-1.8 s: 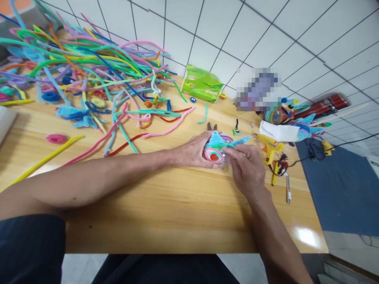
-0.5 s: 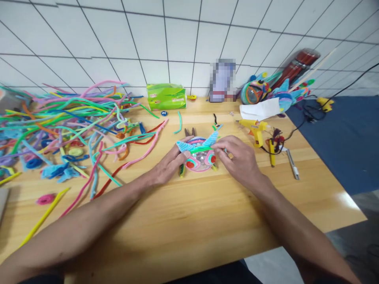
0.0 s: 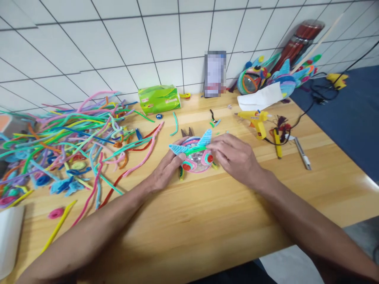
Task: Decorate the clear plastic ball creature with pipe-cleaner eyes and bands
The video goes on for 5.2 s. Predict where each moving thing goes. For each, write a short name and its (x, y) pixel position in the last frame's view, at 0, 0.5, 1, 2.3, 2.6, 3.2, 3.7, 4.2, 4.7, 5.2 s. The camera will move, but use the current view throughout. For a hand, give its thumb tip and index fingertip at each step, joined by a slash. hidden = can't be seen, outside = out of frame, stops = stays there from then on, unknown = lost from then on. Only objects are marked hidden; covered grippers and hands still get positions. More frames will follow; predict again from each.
left hand: (185, 153)/(190, 138) (186, 154)/(190, 138) (186, 154)/(191, 138) (193, 155)/(189, 141) (194, 157)/(190, 142) (189, 154)/(188, 140) (184, 152)/(189, 142) (182, 155)/(191, 139) (184, 157)/(191, 140) (188, 155)/(191, 141)
right hand: (214, 148)/(204, 150) (207, 160)/(196, 152) (200, 165)/(196, 152) (213, 158)/(207, 151) (211, 159)/(203, 149) (212, 162)/(199, 157) (208, 162)/(199, 155) (206, 163)/(198, 153) (207, 164)/(195, 152) (206, 164)/(195, 150)

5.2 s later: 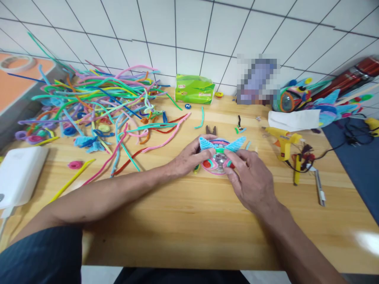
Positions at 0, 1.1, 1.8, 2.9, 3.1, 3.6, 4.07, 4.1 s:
left hand: (216, 152)/(218, 140) (216, 150)/(215, 140) (217, 150)/(217, 140) (211, 152)/(216, 139) (213, 152)/(219, 140) (216, 152)/(216, 141) (221, 172)/(218, 138) (221, 173)/(218, 138)
right hand: (228, 166)/(224, 150) (229, 166)/(228, 152) (217, 170)/(220, 151) (222, 168)/(226, 148) stops

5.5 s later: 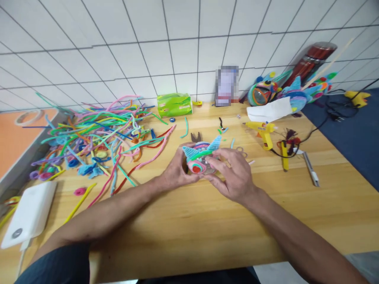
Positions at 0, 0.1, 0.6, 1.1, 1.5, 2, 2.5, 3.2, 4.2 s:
left hand: (204, 179)/(197, 146) (205, 178)/(197, 147) (207, 179)/(200, 148) (208, 178)/(201, 150) (197, 168)/(201, 149) (194, 160)/(200, 148) (195, 155)/(198, 145) (194, 156)/(200, 145) (192, 158)/(201, 144)
right hand: (204, 174)/(206, 159) (203, 174)/(203, 159) (202, 172)/(200, 158) (201, 171)/(199, 160) (203, 170)/(198, 158) (203, 169)/(200, 158) (203, 168)/(202, 153) (205, 167)/(202, 154) (205, 164)/(201, 151)

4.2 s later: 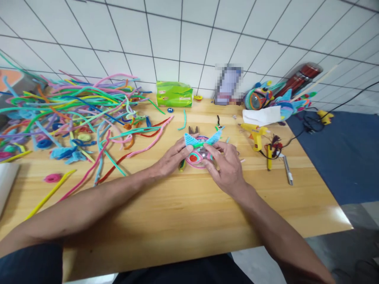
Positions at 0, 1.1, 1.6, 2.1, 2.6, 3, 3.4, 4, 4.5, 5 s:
yellow hot glue gun: (255, 132) (256, 131) (267, 132) (254, 145) (243, 146) (236, 146) (236, 146) (238, 146) stops
left hand: (194, 151)/(201, 138) (203, 171)/(198, 139) (202, 171)/(198, 139) (206, 170)/(203, 139) stops
right hand: (205, 158)/(203, 144) (250, 137)/(259, 136) (251, 137)/(250, 135) (241, 156)/(240, 154) unknown

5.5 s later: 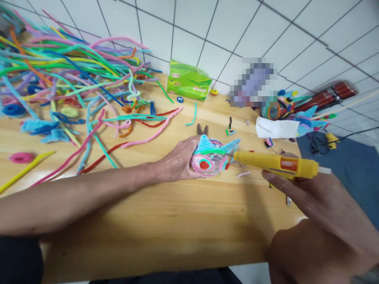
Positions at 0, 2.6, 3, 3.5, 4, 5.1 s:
yellow hot glue gun: (278, 164) (267, 147) (271, 150) stops
short pale pink pipe cleaner piece: (243, 174) (243, 174) (243, 174) (249, 169) (216, 214) (217, 202)
left hand: (213, 177)/(216, 145) (205, 181)/(207, 140) (204, 180)/(204, 140) (205, 180)/(201, 129) (221, 222)/(214, 214) (217, 205)/(219, 205)
right hand: (266, 172)/(263, 176) (272, 150)/(288, 144) (259, 170)/(254, 168) (252, 173)/(252, 175) (229, 216)/(221, 219) (228, 205)/(226, 215)

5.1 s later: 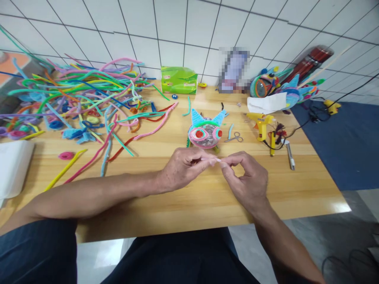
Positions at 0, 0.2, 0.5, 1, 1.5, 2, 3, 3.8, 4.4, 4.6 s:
short pale pink pipe cleaner piece: (216, 160) (214, 157) (217, 158) (218, 158) (209, 121) (207, 124) (209, 125) (207, 127) stops
left hand: (214, 161)/(218, 163) (215, 160)/(218, 159) (214, 161)/(219, 160) (213, 160)/(221, 160) (191, 119)/(191, 111) (198, 122)/(197, 115) (203, 125)/(199, 122) (199, 126)/(198, 126) stops
right hand: (224, 160)/(223, 167) (225, 159)/(223, 165) (223, 158)/(219, 162) (224, 159)/(223, 163) (223, 121)/(220, 125) (219, 121)/(217, 126) (221, 125)/(216, 128) (221, 126)/(215, 127) (220, 127)/(213, 128) (220, 127)/(212, 127)

